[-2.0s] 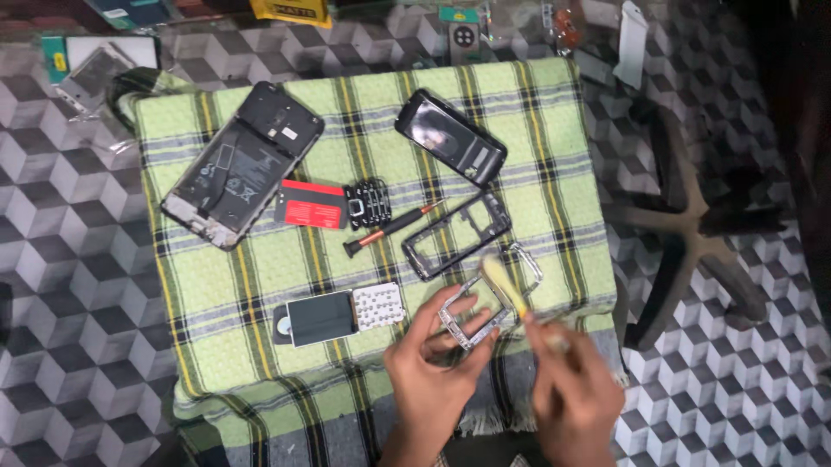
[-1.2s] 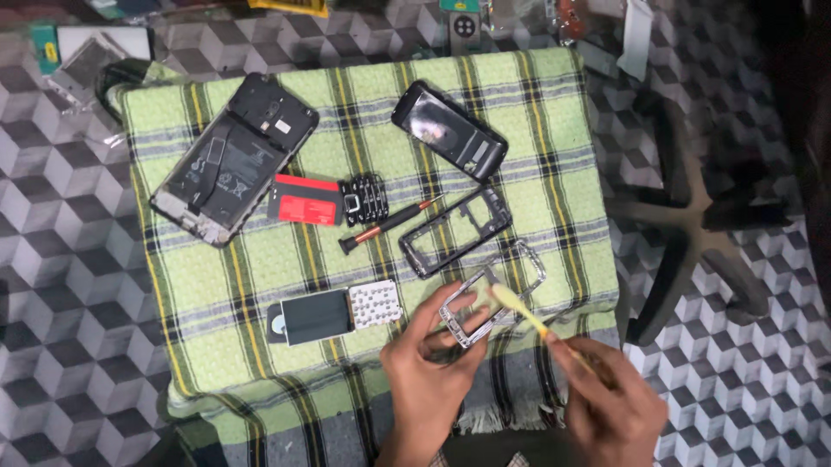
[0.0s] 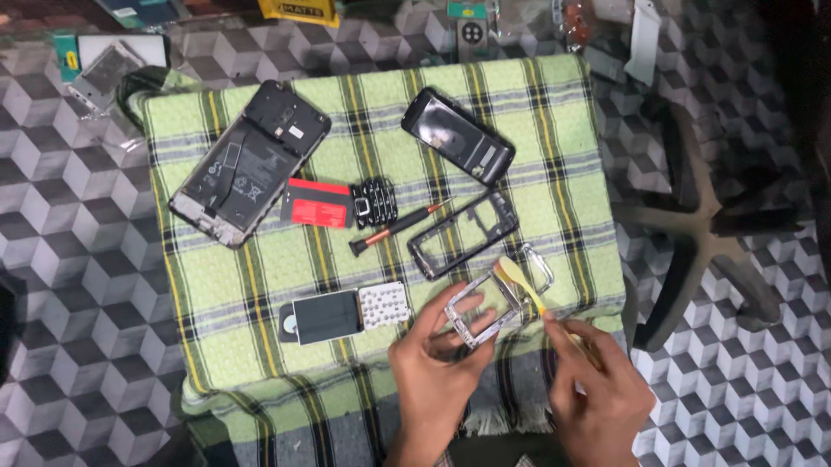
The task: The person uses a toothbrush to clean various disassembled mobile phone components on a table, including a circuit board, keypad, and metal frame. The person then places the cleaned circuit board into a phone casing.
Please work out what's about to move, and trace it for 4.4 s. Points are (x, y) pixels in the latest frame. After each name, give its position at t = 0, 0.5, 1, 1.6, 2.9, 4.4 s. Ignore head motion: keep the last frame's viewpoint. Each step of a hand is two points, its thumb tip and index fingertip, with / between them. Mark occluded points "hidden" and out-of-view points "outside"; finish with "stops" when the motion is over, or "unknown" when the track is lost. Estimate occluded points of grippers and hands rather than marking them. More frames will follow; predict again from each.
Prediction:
yellow toothbrush: (548, 318) (536, 325) (549, 358) (529, 348) (566, 236) (566, 236)
silver phone front frame: (500, 296) (499, 298) (498, 296) (505, 305) (413, 393) (215, 311)
black phone casing frame: (462, 235) (462, 235) (462, 235) (462, 235) (507, 265) (461, 258)
left hand: (486, 341)/(463, 287) (486, 341)/(463, 287) (487, 341)/(464, 288) (488, 343)/(468, 290) (392, 422)/(360, 346) (232, 355)/(151, 309)
right hand: (552, 376)/(534, 350) (553, 372)/(529, 346) (582, 407)/(559, 375) (568, 369)/(550, 340) (539, 288)/(540, 264) (429, 319)/(434, 280)

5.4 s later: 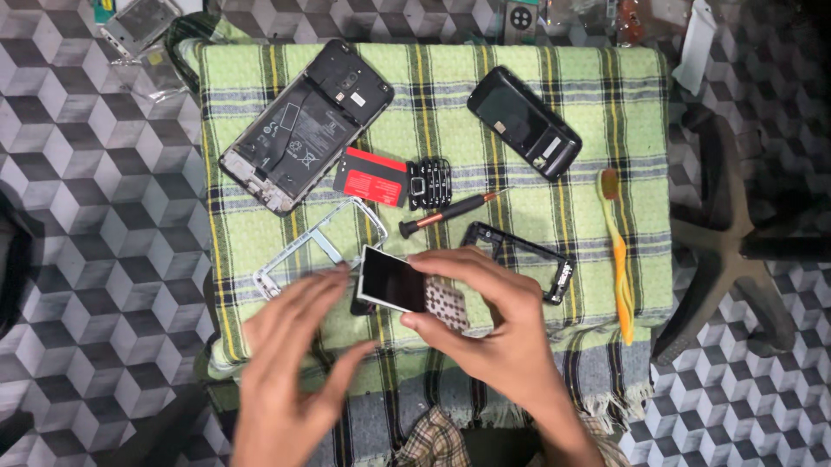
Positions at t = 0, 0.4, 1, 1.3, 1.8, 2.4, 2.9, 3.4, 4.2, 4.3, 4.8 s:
black phone casing frame: (519, 259) (519, 259) (519, 259) (519, 259) (519, 259) (542, 274) (533, 278) (543, 295) (510, 262) (504, 263) (513, 265)
phone circuit board with screen: (410, 288) (469, 358) (553, 253) (536, 251) (532, 255) (530, 261) (542, 264) (535, 275) (507, 273) (504, 276) (501, 298)
left hand: (368, 344)/(340, 280) (421, 343)/(422, 311) (481, 253)/(494, 232) (452, 281)/(479, 245) (492, 292)/(486, 250) (490, 259)/(491, 223) (493, 276)/(489, 249) (501, 302)/(490, 281) (432, 316)/(453, 253) (453, 318)/(450, 238) (453, 303)/(471, 256)
right hand: (412, 322)/(418, 265) (491, 348)/(468, 324) (556, 276)/(553, 241) (548, 279)/(549, 252) (534, 291)/(540, 257) (543, 281)/(543, 243) (537, 294)/(534, 263) (548, 307)/(551, 268) (499, 304)/(505, 258) (497, 306)/(503, 253) (502, 308)/(503, 297)

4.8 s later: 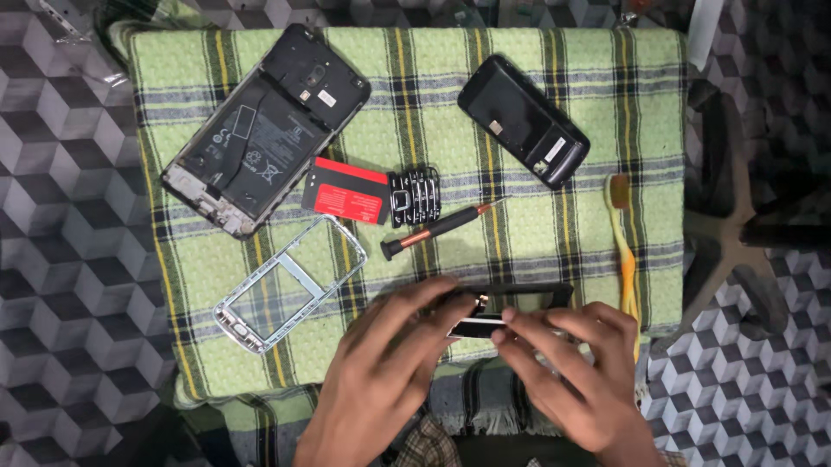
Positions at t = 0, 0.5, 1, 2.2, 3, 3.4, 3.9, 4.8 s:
black phone casing frame: (512, 304) (510, 289) (517, 287) (511, 269) (520, 272) (525, 265) (526, 261) (532, 263)
left hand: (442, 341)/(462, 295) (433, 342)/(460, 320) (465, 322)/(468, 279) (445, 320)/(465, 297) (455, 319)/(466, 294) (449, 327)/(466, 294) (455, 320)/(472, 284) (480, 309)/(474, 290)
right hand: (497, 339)/(498, 334) (512, 368)/(501, 350) (511, 373)/(501, 361) (508, 367)/(501, 358) (506, 364)/(515, 377) (508, 364)/(510, 371) (515, 362)/(506, 356) (519, 373)/(512, 357)

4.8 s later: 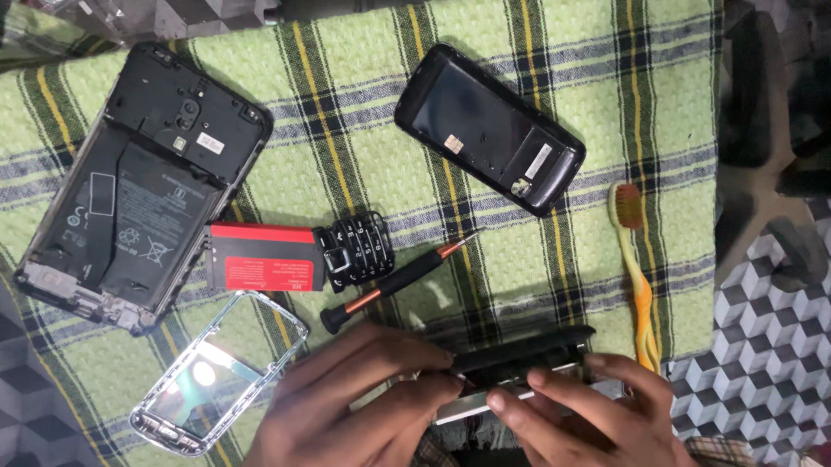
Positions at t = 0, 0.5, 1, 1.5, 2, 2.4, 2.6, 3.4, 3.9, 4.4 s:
black phone casing frame: (517, 355) (499, 334) (488, 318) (494, 323) (456, 340) (474, 351) (484, 352) (496, 350) (495, 322) (491, 324)
phone circuit board with screen: (493, 398) (494, 368) (505, 346) (516, 361) (521, 319) (515, 314) (519, 311) (526, 308) (514, 321) (509, 323)
left hand: (453, 395)/(442, 380) (439, 379)/(463, 359) (432, 351)/(447, 319) (443, 352)/(448, 325) (457, 386)/(433, 349) (463, 373)/(441, 345) (440, 354)/(434, 337) (453, 363)/(442, 333) (431, 397)/(431, 365) (452, 376)/(430, 347)
right hand: (512, 419)/(502, 411) (514, 406)/(507, 395) (517, 381)/(508, 339) (526, 372)/(531, 332) (527, 370)/(516, 292) (524, 362)/(511, 284) (523, 359)/(510, 282) (526, 352)/(515, 283) (531, 363)/(519, 302) (526, 367)/(517, 307)

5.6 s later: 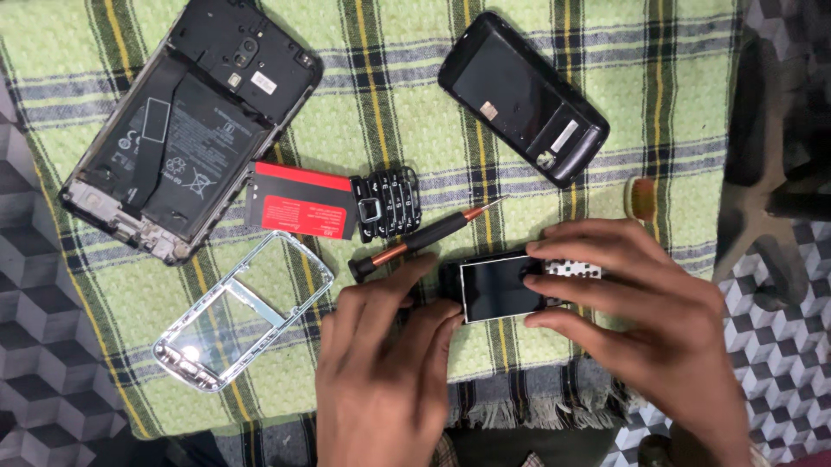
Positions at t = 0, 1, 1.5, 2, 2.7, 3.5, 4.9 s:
black phone casing frame: (509, 285) (498, 292) (508, 279) (516, 266) (509, 247) (507, 271) (516, 301)
phone circuit board with screen: (525, 284) (512, 285) (514, 278) (531, 309) (511, 290) (514, 295) (515, 339)
left hand: (452, 326)/(446, 310) (458, 333)/(451, 266) (456, 334)/(454, 271) (484, 342)/(484, 304) (407, 309)/(444, 257) (419, 309)/(440, 266) (472, 310)/(467, 294)
right hand: (528, 319)/(528, 281) (515, 321)/(550, 218) (573, 287)/(596, 238) (530, 324)/(541, 292) (552, 305)/(528, 272) (570, 300)/(527, 280) (546, 358)/(532, 330)

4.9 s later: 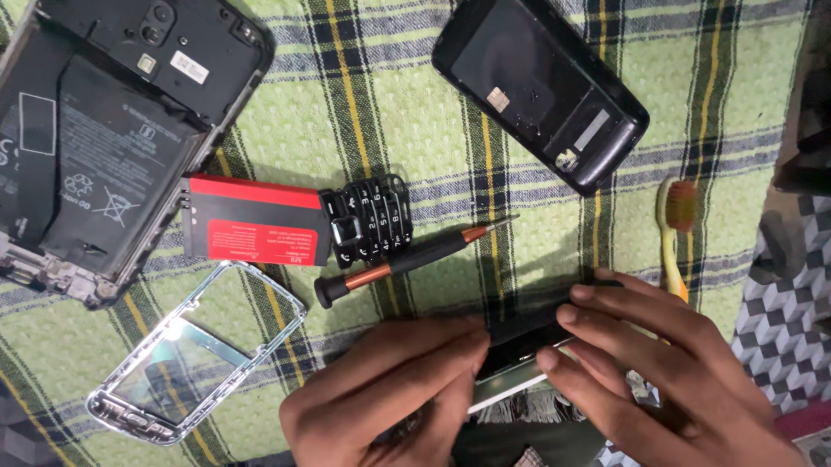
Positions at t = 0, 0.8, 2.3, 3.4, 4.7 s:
phone circuit board with screen: (526, 380) (525, 376) (535, 378) (507, 392) (508, 395)
left hand: (476, 351)/(472, 338) (465, 360)/(459, 346) (442, 355)/(457, 326) (450, 350)/(453, 329) (453, 351)/(452, 318)
right hand: (557, 390)/(544, 364) (551, 394)/(537, 367) (562, 411)/(564, 412) (528, 420)/(540, 373) (531, 391)/(524, 373)

